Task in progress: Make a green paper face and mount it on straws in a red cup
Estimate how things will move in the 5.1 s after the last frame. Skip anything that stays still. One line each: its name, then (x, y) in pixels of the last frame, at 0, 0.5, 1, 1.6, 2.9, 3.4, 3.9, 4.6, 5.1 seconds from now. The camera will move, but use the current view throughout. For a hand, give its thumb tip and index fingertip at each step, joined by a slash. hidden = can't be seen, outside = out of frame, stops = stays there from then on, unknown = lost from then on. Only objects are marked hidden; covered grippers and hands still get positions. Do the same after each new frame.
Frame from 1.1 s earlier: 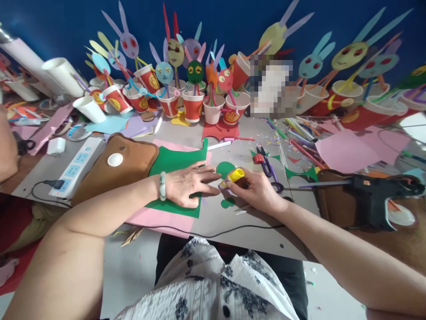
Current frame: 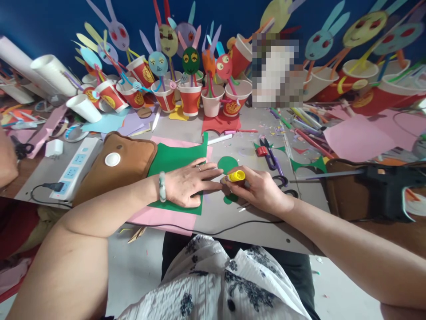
yellow glue stick: (235, 177) (231, 187) (239, 173) (236, 178) (238, 179) (245, 166) (236, 176) (250, 169) (252, 175)
right hand: (228, 182)/(232, 182) (229, 190)/(224, 185) (231, 176)/(235, 174) (229, 181)/(231, 177) (229, 181)/(232, 177) (236, 169)/(240, 170) (229, 181)/(229, 177) (241, 170)/(239, 170) (242, 179)/(244, 177)

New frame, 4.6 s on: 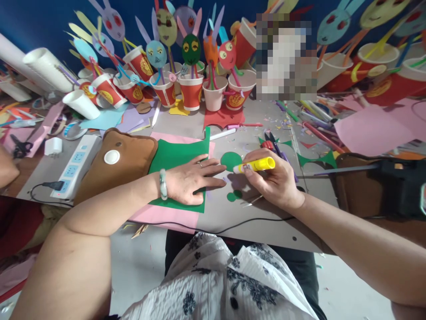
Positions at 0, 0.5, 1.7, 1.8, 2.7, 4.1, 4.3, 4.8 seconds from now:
yellow glue stick: (256, 165) (257, 172) (256, 176) (253, 180) (248, 176) (249, 173) (250, 178) (249, 170)
left hand: (200, 190)/(226, 186) (205, 195)/(225, 186) (219, 213)/(231, 185) stops
right hand: (245, 167)/(243, 167) (247, 175)/(248, 173) (242, 179)/(247, 177) (242, 183)/(246, 180) (239, 177)/(242, 175) (241, 176)/(245, 173) (240, 179)/(243, 177) (241, 173)/(245, 170)

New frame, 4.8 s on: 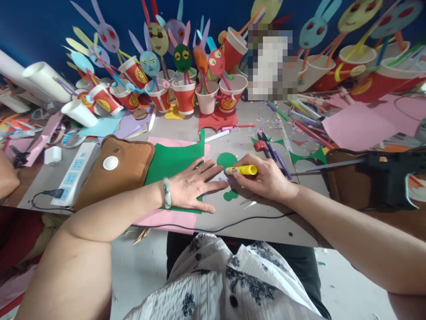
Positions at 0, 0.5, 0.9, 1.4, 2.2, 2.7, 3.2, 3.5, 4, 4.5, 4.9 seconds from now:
yellow glue stick: (242, 170) (242, 171) (241, 172) (253, 161) (282, 135) (270, 138) (259, 139) (278, 121) (251, 142) (242, 149) (243, 148)
small lilac paper circle: (222, 178) (222, 178) (222, 178) (222, 178) (222, 178) (222, 178) (222, 178) (222, 178) (222, 178) (226, 172) (228, 171)
left hand: (215, 212)/(227, 184) (214, 211)/(227, 184) (214, 211)/(227, 185) (213, 212)/(227, 185) (219, 176)/(217, 177) (224, 174)/(220, 176) (224, 175)/(223, 175) (222, 176)/(221, 177) (226, 165)/(225, 168) (229, 164)/(229, 166) (232, 167)/(233, 165)
right hand: (235, 173)/(239, 170) (236, 174)/(240, 171) (234, 176)/(238, 173) (243, 161)/(243, 156) (260, 150)/(272, 143) (269, 151)/(264, 148) (265, 154)/(247, 143) (266, 144)/(259, 128) (248, 162)/(239, 160) (236, 170)/(235, 169) (237, 168)/(236, 170)

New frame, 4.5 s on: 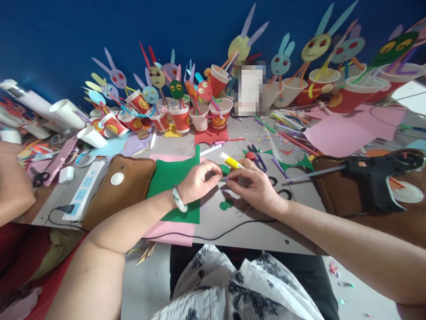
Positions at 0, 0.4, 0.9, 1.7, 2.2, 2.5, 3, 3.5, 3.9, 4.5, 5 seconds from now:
yellow glue stick: (230, 161) (232, 160) (231, 160) (229, 161) (230, 160) (231, 160) (235, 155) (240, 176) stops
small lilac paper circle: (222, 183) (223, 181) (224, 181) (223, 182) (223, 179) (224, 180) (222, 171) stops
right hand: (227, 180)/(226, 180) (228, 178)/(227, 180) (228, 177)/(228, 180) (226, 178)/(225, 181) (227, 178)/(228, 180) (228, 177)/(228, 179) (238, 168)/(226, 160) (235, 178)/(230, 172) stops

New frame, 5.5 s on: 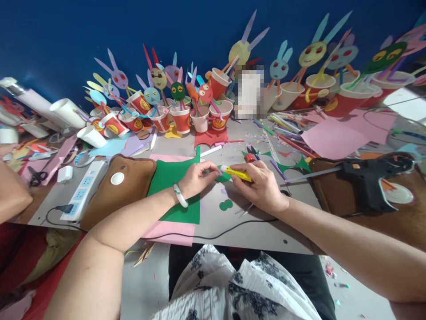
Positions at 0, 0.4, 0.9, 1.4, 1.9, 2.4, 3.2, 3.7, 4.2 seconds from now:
yellow glue stick: (236, 172) (238, 176) (238, 172) (237, 175) (245, 169) (238, 174) (236, 175) (244, 171) (244, 166)
right hand: (234, 174)/(231, 170) (234, 177)/(231, 172) (235, 173)/(233, 169) (234, 177)/(229, 172) (241, 171)/(238, 167) (232, 174)/(236, 174) (233, 176)/(235, 175) (239, 171)/(241, 170) (239, 167)/(241, 165)

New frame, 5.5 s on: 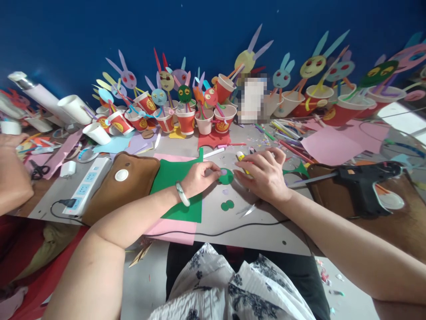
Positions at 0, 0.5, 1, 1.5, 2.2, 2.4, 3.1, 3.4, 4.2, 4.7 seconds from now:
small lilac paper circle: (224, 172) (225, 177) (234, 166) (221, 169) (220, 173) stops
left hand: (224, 172)/(221, 176) (228, 175)/(224, 181) (221, 180)/(220, 180) (211, 186)/(216, 182) (210, 185)/(212, 185) (210, 185)/(212, 185) (207, 184)/(215, 182) (208, 182)/(214, 182) (207, 183)/(217, 181) (210, 186)/(215, 183)
right hand: (237, 169)/(235, 167) (234, 180)/(228, 181) (238, 168)/(236, 170) (222, 168)/(229, 173) (221, 172)/(229, 176) (221, 172)/(229, 176) (224, 173)/(226, 176) (224, 173)/(226, 176) (226, 172)/(226, 172) (231, 178)/(222, 173)

